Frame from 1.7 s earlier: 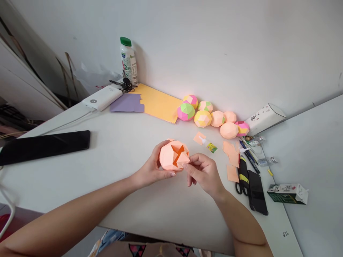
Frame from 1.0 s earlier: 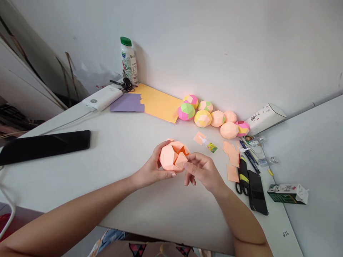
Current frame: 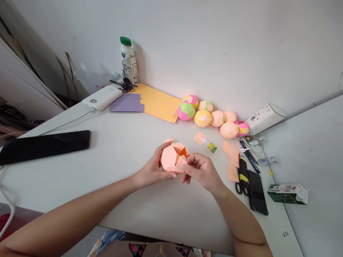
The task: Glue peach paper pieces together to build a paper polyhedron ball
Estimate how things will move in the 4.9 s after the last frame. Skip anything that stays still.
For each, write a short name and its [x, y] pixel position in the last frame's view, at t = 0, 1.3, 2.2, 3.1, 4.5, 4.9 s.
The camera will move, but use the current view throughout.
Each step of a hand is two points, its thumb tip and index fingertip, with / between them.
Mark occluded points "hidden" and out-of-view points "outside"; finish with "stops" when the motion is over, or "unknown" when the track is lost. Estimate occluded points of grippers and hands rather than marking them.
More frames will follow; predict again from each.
unfinished peach paper polyhedron ball: [175, 158] [176, 167] [175, 172] [173, 173] [171, 175] [171, 175]
left hand: [177, 175]/[174, 143] [171, 162]/[177, 152] [173, 164]/[174, 169] [172, 163]/[173, 171] [169, 162]/[173, 168] [169, 162]/[173, 169]
right hand: [181, 165]/[185, 168] [182, 161]/[186, 166] [182, 166]/[177, 163] [179, 171]/[176, 167] [174, 173]/[174, 169] [173, 173]/[175, 171]

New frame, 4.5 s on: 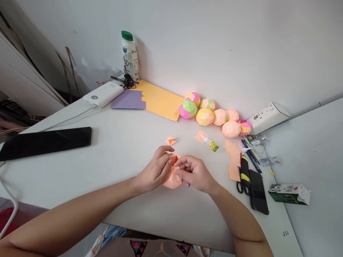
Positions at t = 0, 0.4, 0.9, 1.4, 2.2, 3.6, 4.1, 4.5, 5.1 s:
unfinished peach paper polyhedron ball: [173, 173] [173, 174] [172, 175] [172, 175] [173, 173] [175, 172] [177, 167] [176, 167] [177, 164]
left hand: [171, 160]/[175, 167] [171, 160]/[175, 168] [171, 161]/[175, 169] [171, 160]/[175, 169] [170, 160]/[176, 159] [181, 191]/[183, 157] [182, 188]/[183, 151] [182, 183]/[184, 153] [181, 179]/[181, 150]
right hand: [176, 172]/[176, 168] [175, 172]/[177, 170] [175, 172]/[176, 169] [174, 173]/[175, 171] [175, 169]/[178, 168] [179, 167]/[181, 164] [181, 163]/[182, 161] [178, 169]/[179, 164] [178, 172]/[178, 166]

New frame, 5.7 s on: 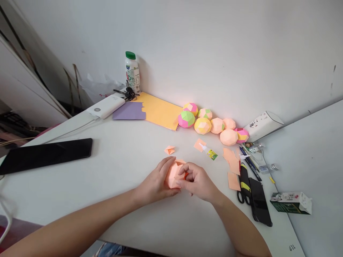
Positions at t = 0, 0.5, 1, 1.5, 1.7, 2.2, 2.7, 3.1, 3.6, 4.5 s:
left hand: [177, 189]/[178, 158] [180, 187]/[183, 164] [182, 188]/[183, 165] [182, 189]/[182, 164] [182, 188]/[182, 164] [182, 186]/[182, 163] [182, 186]/[182, 164] [182, 187]/[183, 164] [182, 187]/[182, 163] [181, 191]/[178, 159]
right hand: [177, 181]/[180, 177] [178, 175]/[182, 175] [178, 173]/[181, 175] [179, 172]/[180, 174] [179, 172]/[179, 174] [178, 171]/[178, 170] [179, 170]/[180, 172] stops

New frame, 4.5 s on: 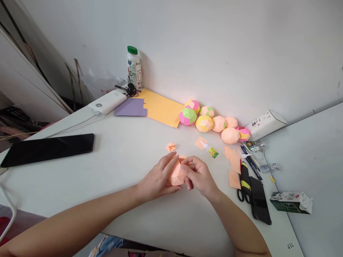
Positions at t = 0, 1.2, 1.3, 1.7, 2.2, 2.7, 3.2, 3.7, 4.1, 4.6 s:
right hand: [182, 165]/[183, 167] [181, 177]/[179, 160] [181, 177]/[179, 159] [180, 176]/[178, 160] [180, 176]/[178, 162] [180, 175]/[179, 162] [182, 177]/[179, 161] [184, 179]/[178, 165] [189, 182]/[179, 167] [201, 158]/[199, 161]

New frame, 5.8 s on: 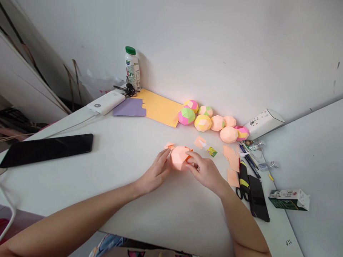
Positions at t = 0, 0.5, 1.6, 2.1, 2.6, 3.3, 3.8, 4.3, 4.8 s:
unfinished peach paper polyhedron ball: [181, 158] [183, 156] [179, 186] [172, 166] [164, 165] [168, 163] [152, 145] [158, 149] [162, 151]
small folded peach paper piece: [170, 146] [170, 146] [170, 146] hidden hidden hidden [180, 160] [183, 156] [182, 159]
left hand: [170, 167]/[174, 148] [174, 170]/[176, 151] [175, 168]/[189, 178] [161, 148]/[179, 153] [156, 145]/[178, 158] [159, 146]/[178, 156] [141, 134]/[161, 134] [147, 136]/[165, 138] [152, 138]/[170, 140]
right hand: [188, 164]/[184, 156] [190, 164]/[188, 168] [195, 155]/[191, 157] unknown

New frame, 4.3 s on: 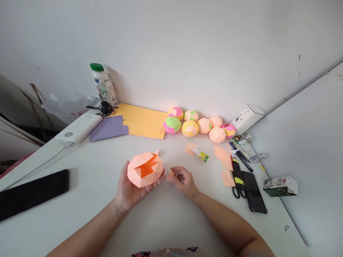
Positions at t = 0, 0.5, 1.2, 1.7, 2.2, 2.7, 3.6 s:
unfinished peach paper polyhedron ball: [145, 169] [149, 171] [155, 177] [158, 180] [160, 183] [160, 186] [163, 209]
small glue bottle with yellow-green label: [202, 155] [202, 155] [202, 155] [200, 154] [205, 147] [214, 154] [193, 160]
small folded peach paper piece: [171, 175] [168, 181] [162, 192] [158, 209] stops
flat peach paper scrap: [191, 149] [191, 149] [191, 149] [191, 149] [184, 145] [192, 159] [173, 173]
left hand: [130, 159]/[151, 156] [136, 160]/[156, 157] [145, 163]/[164, 165] [147, 165]/[167, 168] [151, 167]/[170, 172] [153, 169]/[173, 176] [154, 195]/[177, 173]
right hand: [171, 177]/[170, 170] [171, 177]/[171, 170] [171, 173]/[170, 175] [198, 160]/[198, 153] [204, 150]/[205, 144] [212, 153]/[216, 151] [195, 152]/[201, 159]

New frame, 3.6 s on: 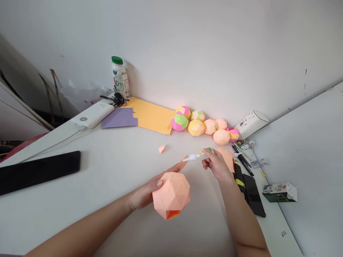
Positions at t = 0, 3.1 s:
unfinished peach paper polyhedron ball: [171, 195] [157, 178]
small glue bottle with yellow-green label: [200, 155] [191, 157]
flat peach paper scrap: [181, 165] [174, 155]
left hand: [166, 180]/[184, 165] [138, 161]/[169, 164]
right hand: [203, 148]/[207, 156] [191, 165]/[195, 155]

